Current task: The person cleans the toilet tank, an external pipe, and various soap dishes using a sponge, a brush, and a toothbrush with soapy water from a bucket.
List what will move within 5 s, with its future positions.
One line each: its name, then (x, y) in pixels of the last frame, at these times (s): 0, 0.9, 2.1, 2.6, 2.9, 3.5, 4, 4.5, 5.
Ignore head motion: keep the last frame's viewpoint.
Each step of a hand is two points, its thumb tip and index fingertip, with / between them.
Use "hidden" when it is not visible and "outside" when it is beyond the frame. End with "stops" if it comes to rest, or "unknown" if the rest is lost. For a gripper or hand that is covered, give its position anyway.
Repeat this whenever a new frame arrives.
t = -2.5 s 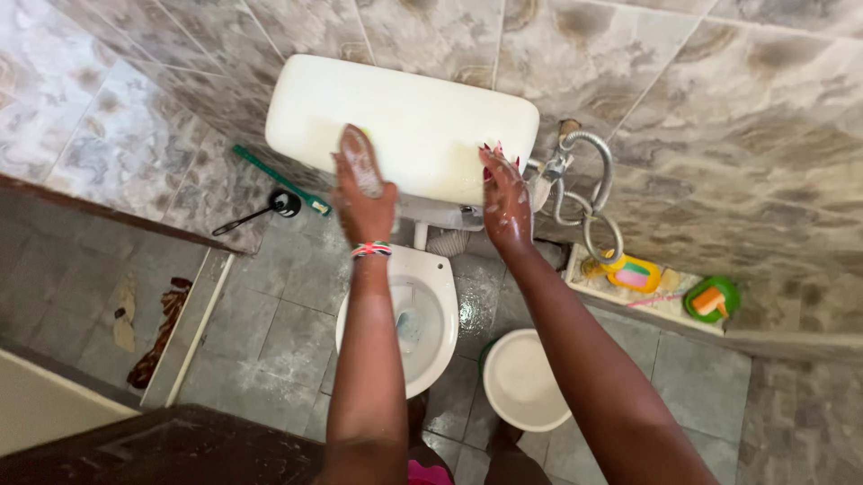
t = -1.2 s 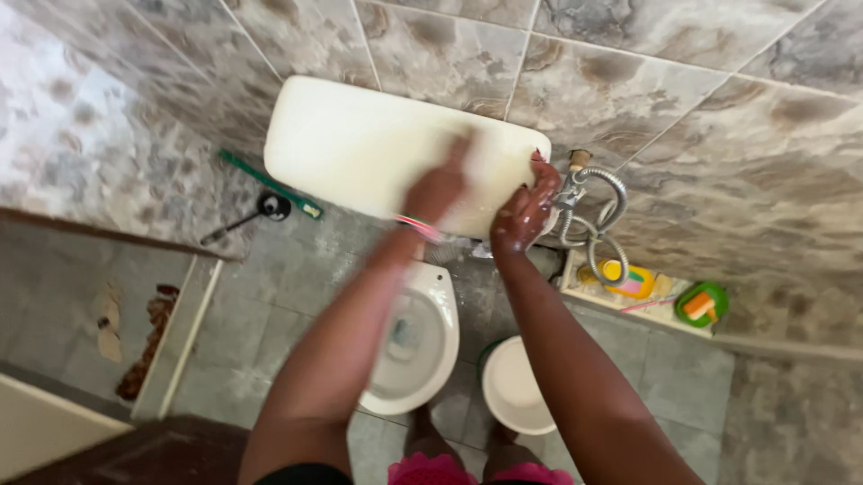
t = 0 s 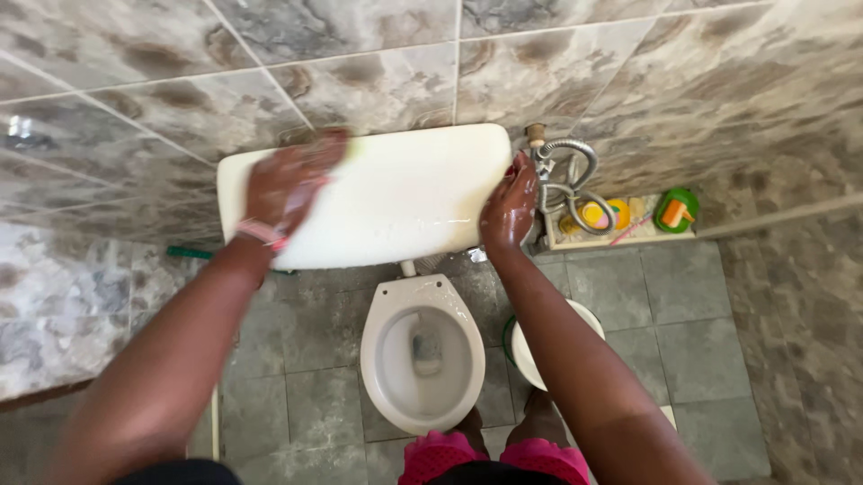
brown scrub brush with green and white bristles: (307, 158) (396, 224) (302, 239) (379, 236) (392, 237) (416, 216) (460, 171) (508, 194) (503, 237)
left hand: (323, 171)/(342, 138) (408, 234)/(388, 192) (311, 239)/(277, 205) (403, 251)/(382, 223) (407, 233)/(377, 214) (427, 222)/(415, 186) (479, 186)/(454, 149) (408, 202)/(398, 173) (402, 205)/(392, 172)
right hand: (511, 177)/(523, 154) (446, 198)/(441, 158) (414, 246)/(390, 175) (404, 208)/(390, 175) (448, 167)/(434, 152) (511, 186)/(482, 167) (474, 175)/(479, 150) (499, 197)/(476, 170) (493, 252)/(471, 226)

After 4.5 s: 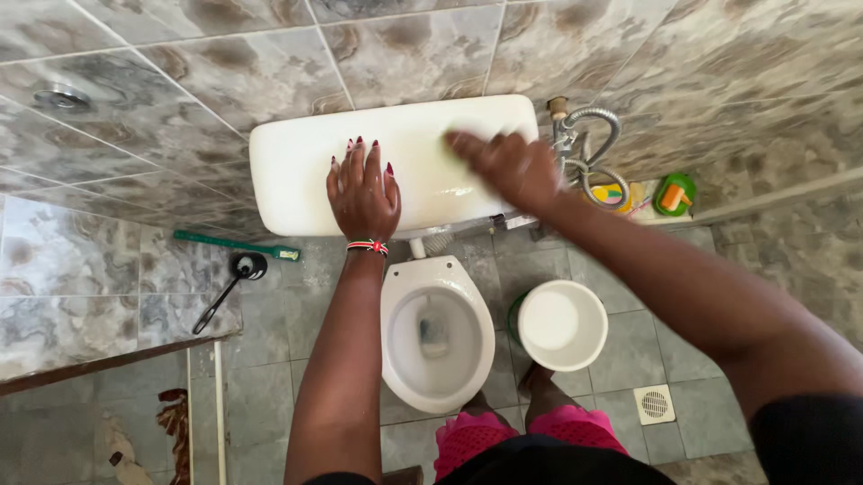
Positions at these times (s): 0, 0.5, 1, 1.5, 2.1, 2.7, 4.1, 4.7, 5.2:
brown scrub brush with green and white bristles: (485, 156) (483, 196) (504, 177) (544, 192) (550, 166) (469, 206) (454, 178) (359, 116) (494, 91)
left hand: (388, 173)/(376, 144) (383, 176)/(369, 143) (378, 180)/(365, 145) (373, 184)/(358, 147) (374, 185)/(358, 145) (367, 187)/(352, 146) (458, 211)/(435, 173) (363, 133)/(403, 107) (476, 112)/(510, 95)
right hand: (478, 160)/(453, 135) (475, 212)/(450, 187) (490, 187)/(480, 156) (535, 183)/(561, 140) (539, 154)/(556, 114) (456, 201)/(458, 171) (488, 170)/(488, 149) (503, 153)/(507, 139) (508, 161)/(508, 139)

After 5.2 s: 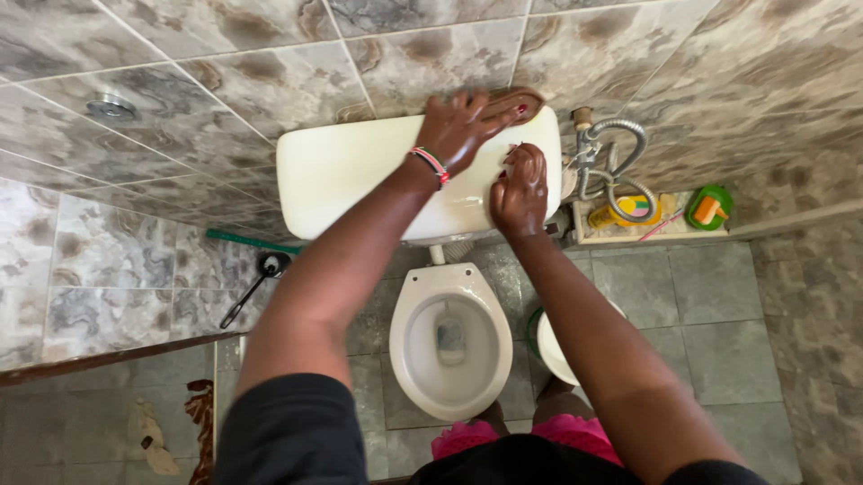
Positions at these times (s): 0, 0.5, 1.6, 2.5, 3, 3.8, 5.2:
brown scrub brush with green and white bristles: (499, 109) (341, 145) (350, 236) (295, 252) (320, 265) (312, 273) (309, 273)
left hand: (479, 129)/(515, 114) (357, 157)/(360, 108) (353, 251)/(334, 225) (292, 252)/(258, 258) (323, 259)/(282, 258) (320, 271)/(280, 277) (302, 272)/(278, 278)
right hand: (507, 181)/(509, 159) (509, 166)/(517, 147) (430, 179)/(413, 146) (381, 245)/(335, 240) (376, 230)/(328, 237) (350, 258)/(356, 251) (322, 238)/(336, 241)

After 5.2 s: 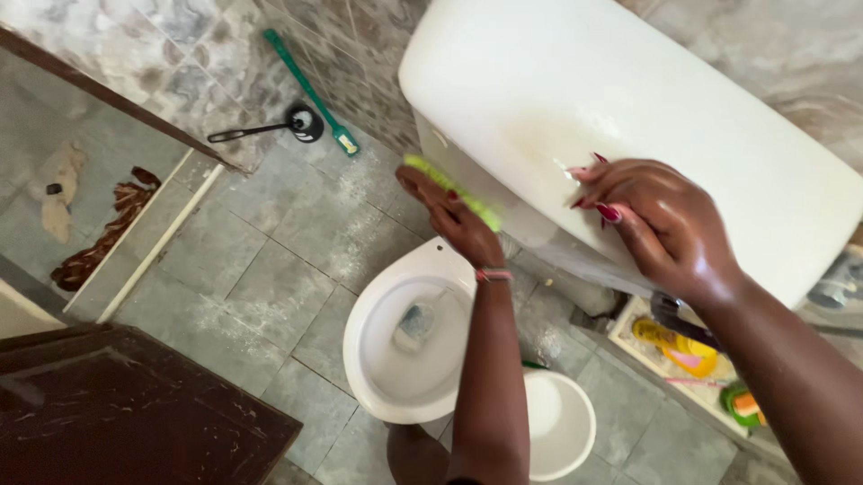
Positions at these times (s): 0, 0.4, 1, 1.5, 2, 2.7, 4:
brown scrub brush with green and white bristles: (448, 193) (447, 191) (528, 210) (545, 295) (644, 454) (688, 352) (696, 331)
left hand: (446, 187)/(411, 170) (436, 179)/(404, 166) (531, 222)/(482, 202) (548, 302)/(536, 278) (633, 470)/(637, 474) outside/(859, 444) (834, 336)/outside
right hand: (603, 200)/(604, 214) (612, 201)/(609, 213) (620, 184)/(617, 191) (681, 376)/(656, 360) (667, 459)/(632, 420) (694, 383)/(689, 351) (735, 356)/(714, 360)

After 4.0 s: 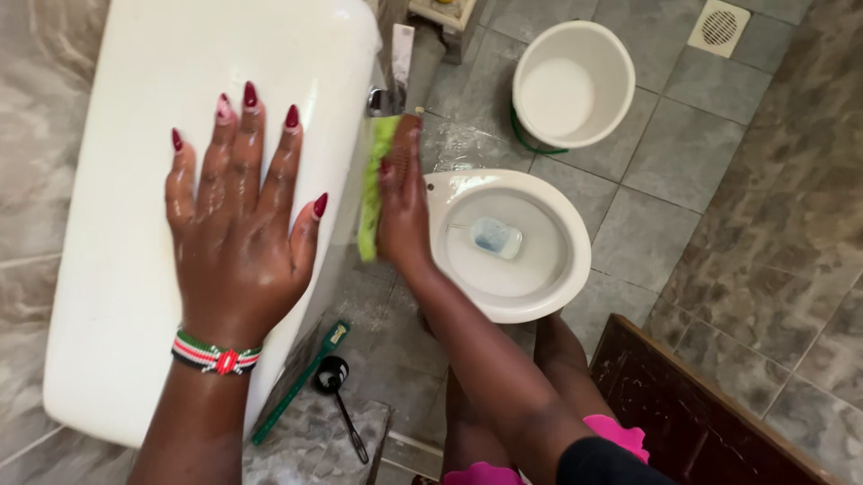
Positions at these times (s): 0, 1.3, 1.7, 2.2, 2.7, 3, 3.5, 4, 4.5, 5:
brown scrub brush with green and white bristles: (384, 186) (401, 109) (395, 215) (426, 85) (377, 192) (396, 178) (392, 195) (435, 120) (418, 183) (434, 184)
left hand: (308, 209)/(293, 133) (301, 214)/(282, 137) (298, 217)/(280, 134) (299, 206)/(279, 125) (326, 209)/(307, 127) (337, 226)/(320, 149) (470, 279)/(469, 223) (467, 278)/(452, 224) (445, 299)/(439, 253) (424, 326)/(424, 301)
right hand: (390, 162)/(413, 131) (384, 131)/(398, 70) (403, 210)/(425, 157) (448, 76)/(437, 35) (380, 213)/(402, 166) (401, 164)/(418, 131) (404, 177)/(421, 143) (442, 105)/(445, 64) (428, 179)/(449, 146) (437, 204)/(456, 177)

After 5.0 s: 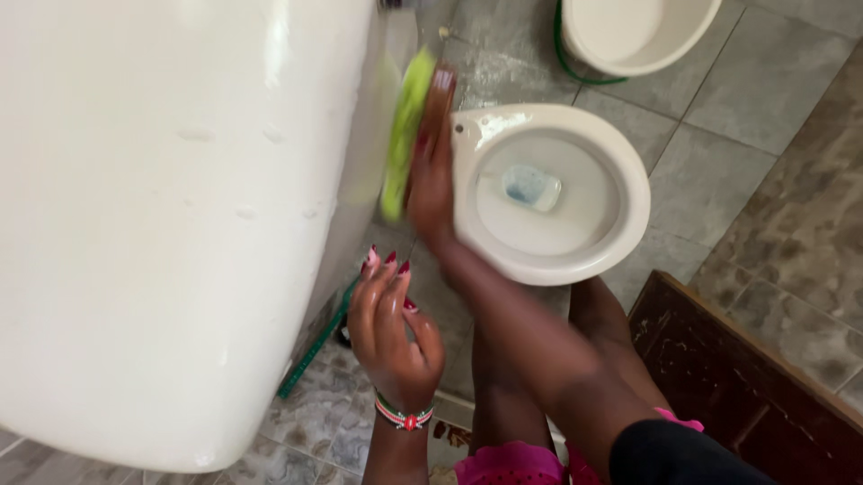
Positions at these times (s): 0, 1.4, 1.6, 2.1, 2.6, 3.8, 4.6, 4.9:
brown scrub brush with green and white bristles: (415, 135) (344, 279) (384, 297) (603, 328) outside outside outside outside
left hand: (404, 309)/(402, 278) (399, 341)/(395, 307) (396, 369)/(389, 337) outside unknown
right hand: (421, 159)/(442, 125) (386, 243)/(383, 209) (395, 303)/(383, 274) (633, 269)/(553, 289) outside outside unknown

